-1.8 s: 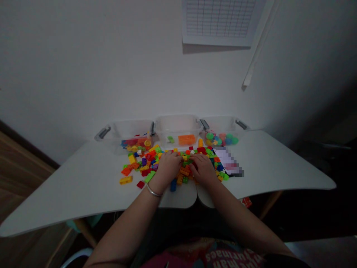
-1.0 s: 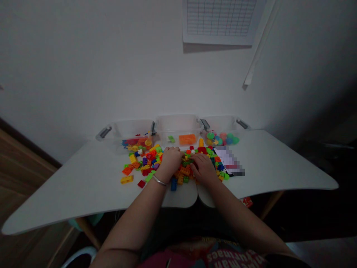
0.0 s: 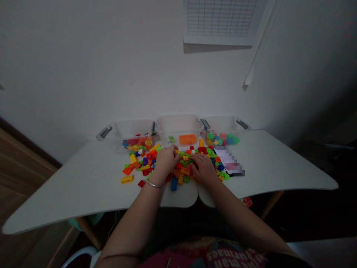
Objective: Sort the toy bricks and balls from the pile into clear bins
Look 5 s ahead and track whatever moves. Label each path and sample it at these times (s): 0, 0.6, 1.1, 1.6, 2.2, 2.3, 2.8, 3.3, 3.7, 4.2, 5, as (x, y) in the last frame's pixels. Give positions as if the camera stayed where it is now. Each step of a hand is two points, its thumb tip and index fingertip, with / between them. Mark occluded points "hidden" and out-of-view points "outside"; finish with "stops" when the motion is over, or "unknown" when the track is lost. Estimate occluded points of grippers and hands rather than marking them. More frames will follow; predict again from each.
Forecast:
small yellow toy brick: (176, 150) (168, 144) (130, 131) hidden hidden hidden hidden hidden hidden hidden hidden
small lime toy piece: hidden hidden hidden hidden hidden hidden hidden hidden (160, 141) (126, 130) hidden
left hand: (176, 154)/(177, 150) (169, 147)/(168, 141) (133, 133)/(128, 129) (142, 139)/(141, 136) (175, 151)/(176, 148) (180, 157)/(182, 155) (184, 159)/(181, 158) (182, 159)/(183, 157) (164, 146)/(165, 138) (129, 135)/(132, 131) (138, 138)/(140, 133)

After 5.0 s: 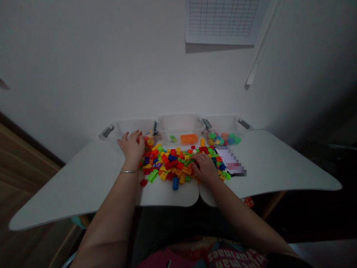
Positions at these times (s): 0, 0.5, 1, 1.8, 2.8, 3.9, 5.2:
left hand: (141, 137)/(142, 132) (152, 158)/(151, 160) (152, 164)/(151, 165) (155, 166)/(153, 165) (180, 163)/(180, 162) (174, 162)/(176, 161) (173, 162)/(176, 161)
right hand: (193, 163)/(191, 160) (193, 163)/(190, 160) (193, 163)/(191, 160) (193, 163)/(190, 160) (188, 165)/(183, 159) (220, 129)/(219, 130) (191, 158)/(191, 156)

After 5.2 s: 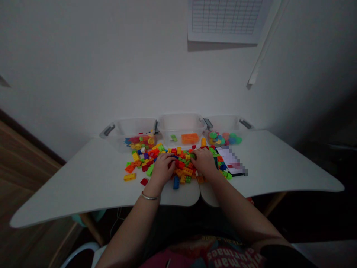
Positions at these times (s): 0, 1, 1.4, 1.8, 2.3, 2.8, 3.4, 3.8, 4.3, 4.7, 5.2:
small dark toy piece: hidden hidden (188, 161) (180, 151) (146, 130) hidden hidden hidden hidden hidden hidden
left hand: (174, 161)/(177, 161) (179, 160)/(181, 158) (189, 162)/(191, 159) (179, 154)/(181, 151) (145, 132)/(146, 129) (146, 133)/(149, 134) (162, 139)/(165, 137) (194, 167)/(195, 162) (188, 163)/(190, 161) (183, 157)/(185, 158) (188, 159)/(189, 158)
right hand: (192, 158)/(192, 155) (193, 164)/(191, 160) (193, 163)/(192, 160) (195, 163)/(193, 161) (195, 164)/(193, 161) (195, 164)/(195, 160) (195, 163)/(195, 159) (199, 162)/(196, 161) stops

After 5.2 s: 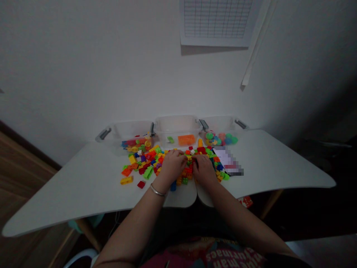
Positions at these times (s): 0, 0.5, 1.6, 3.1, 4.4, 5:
left hand: (184, 160)/(185, 159) (188, 161)/(187, 161) (188, 161)/(184, 161) (186, 159)/(185, 160) (139, 132)/(141, 134) (142, 134)/(144, 135)

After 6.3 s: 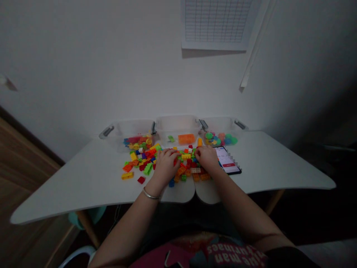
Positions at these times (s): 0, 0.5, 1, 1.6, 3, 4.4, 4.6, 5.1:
small green toy brick: hidden hidden (188, 152) (146, 129) hidden hidden hidden hidden
small green toy brick: hidden hidden hidden hidden hidden (150, 131) (141, 131) hidden
left hand: (179, 160)/(181, 156) (185, 160)/(186, 156) (187, 155)/(189, 152) (148, 130)/(146, 126) (180, 143)/(182, 144) (150, 132)/(150, 128) (142, 132)/(142, 129) (144, 133)/(144, 133)
right hand: (196, 154)/(196, 155) (193, 156)/(195, 155) (190, 154)/(189, 153) (195, 156)/(193, 152) (197, 156)/(194, 147) stops

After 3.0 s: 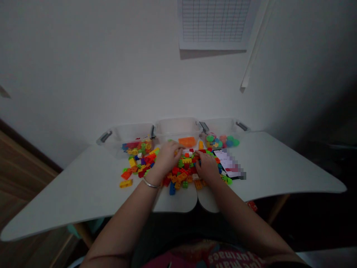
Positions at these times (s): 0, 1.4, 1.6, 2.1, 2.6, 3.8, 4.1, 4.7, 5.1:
small green toy brick: hidden (148, 136) (138, 136) hidden hidden hidden hidden hidden hidden
small green toy brick: hidden hidden hidden hidden hidden (195, 152) (195, 149) (176, 164) (171, 164)
left hand: (180, 149)/(183, 149) (148, 138)/(149, 133) (140, 137)/(140, 134) (142, 138)/(143, 138) (164, 156)/(160, 146) (173, 168)/(176, 163) (173, 168)/(176, 162) (172, 166)/(173, 165) (171, 165)/(170, 163)
right hand: (199, 161)/(196, 152) (201, 160)/(197, 154) (200, 160)/(197, 154) (200, 160)/(196, 155) (199, 159)/(196, 152) (194, 154)/(196, 152) (194, 150)/(194, 147) (177, 168)/(173, 164) (197, 153)/(195, 150)

